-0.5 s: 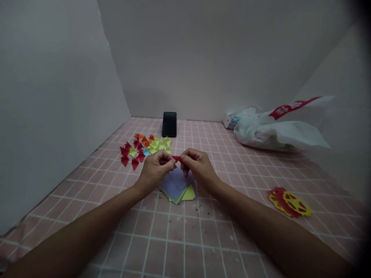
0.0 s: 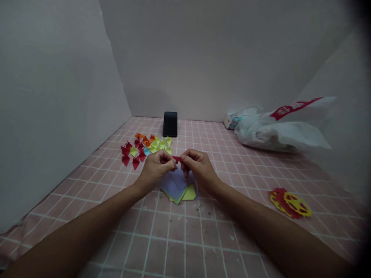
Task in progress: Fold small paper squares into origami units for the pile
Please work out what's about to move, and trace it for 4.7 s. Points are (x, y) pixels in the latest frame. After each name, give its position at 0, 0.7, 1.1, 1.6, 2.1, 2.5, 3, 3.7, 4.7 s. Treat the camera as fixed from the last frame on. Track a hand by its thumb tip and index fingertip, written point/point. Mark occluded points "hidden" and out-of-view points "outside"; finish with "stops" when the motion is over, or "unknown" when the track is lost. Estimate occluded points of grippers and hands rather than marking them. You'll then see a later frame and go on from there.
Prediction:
red folded origami paper: (177, 159) (177, 159) (177, 159) (176, 157) (177, 158) (178, 156) (179, 157) (182, 167) (186, 180)
left hand: (178, 160)/(173, 163) (179, 160)/(172, 163) (177, 157)/(171, 151) (181, 158)/(175, 163) (176, 152)/(172, 164) (175, 153)/(171, 163) (178, 153)/(175, 158) (183, 162)/(178, 171) (184, 180)/(180, 189)
right hand: (180, 157)/(182, 164) (177, 156)/(181, 164) (180, 154)/(183, 162) (179, 155)/(183, 164) (180, 154)/(184, 162) (181, 152)/(184, 162) (179, 153)/(183, 164) (181, 161)/(185, 172) (189, 177)/(191, 189)

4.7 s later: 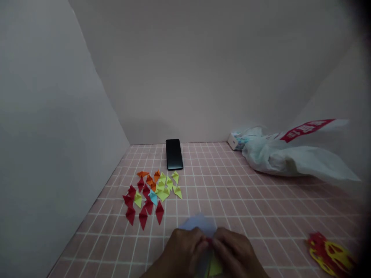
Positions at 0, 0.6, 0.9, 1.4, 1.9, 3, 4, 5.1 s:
red folded origami paper: (209, 242) (229, 250) outside hidden hidden outside outside outside
left hand: (207, 242)/(203, 253) (228, 251)/(217, 260) unknown
right hand: (214, 242)/(219, 258) (235, 248)/(234, 258) unknown

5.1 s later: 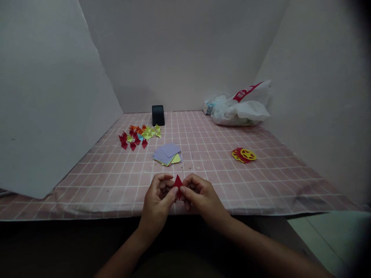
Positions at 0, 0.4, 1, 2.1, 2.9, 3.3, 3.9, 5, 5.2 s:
left hand: (178, 186)/(172, 179) (177, 185)/(177, 189) (180, 187)/(174, 182) (180, 193)/(181, 197) (176, 186)/(175, 189) (177, 188)/(178, 191) (179, 190)/(182, 190) (177, 192)/(170, 187) (179, 192)/(178, 194)
right hand: (178, 187)/(182, 191) (179, 185)/(183, 191) (180, 187)/(182, 187) (180, 188)/(184, 190) (178, 190)/(181, 192) (178, 191)/(181, 193) (179, 193)/(181, 194) (179, 189)/(178, 194) (179, 192)/(181, 198)

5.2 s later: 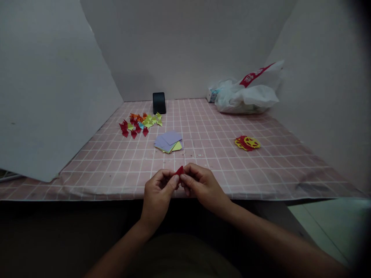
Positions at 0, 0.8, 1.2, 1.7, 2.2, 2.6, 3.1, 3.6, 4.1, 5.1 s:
red folded origami paper: (179, 171) (177, 171) (179, 173) (180, 176) (181, 176) (181, 138) (178, 139) (181, 143) (181, 145) (181, 146)
left hand: (179, 176)/(178, 179) (179, 175)/(179, 175) (182, 178)/(180, 182) (180, 174)/(180, 179) (184, 176)/(182, 179) (183, 141)/(180, 144) (177, 144)/(178, 144) (180, 149)/(182, 148) stops
right hand: (179, 176)/(181, 182) (178, 176)/(182, 177) (180, 172)/(182, 176) (182, 169)/(184, 180) (186, 169)/(184, 176) (184, 134)/(187, 139) (179, 137)/(179, 144) (181, 141)/(182, 148) (181, 143)/(183, 149) (182, 144)/(183, 150)

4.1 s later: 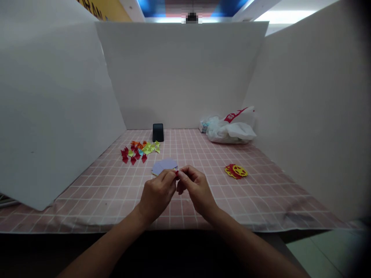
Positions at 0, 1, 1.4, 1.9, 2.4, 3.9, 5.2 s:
red folded origami paper: (176, 174) (177, 174) (173, 177) (174, 183) (174, 184) (173, 182) (168, 176)
left hand: (174, 179)/(178, 177) (175, 179)/(177, 177) (176, 179)/(174, 178) (173, 179)/(171, 177) (172, 176)/(173, 180) (172, 184)/(169, 179) (168, 177)/(161, 172)
right hand: (176, 172)/(178, 178) (178, 173)/(178, 178) (177, 176)/(176, 181) (175, 176)/(175, 186) (177, 176)/(176, 184) (174, 182)/(172, 182) (169, 182)/(169, 189)

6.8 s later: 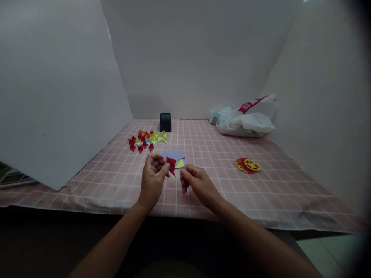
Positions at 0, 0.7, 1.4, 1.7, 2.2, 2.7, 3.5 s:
red folded origami paper: (171, 164) (179, 173) (176, 171) (177, 170) (179, 172) stops
left hand: (171, 165)/(163, 161) (177, 171)/(175, 172) (174, 169)/(172, 168) (175, 169)/(173, 168) (179, 172)/(178, 173) stops
right hand: (178, 171)/(182, 180) (184, 165)/(181, 175) (184, 169)/(183, 171) (182, 170)/(180, 175) (179, 172)/(181, 177) (180, 173)/(180, 177) (180, 172)/(179, 175)

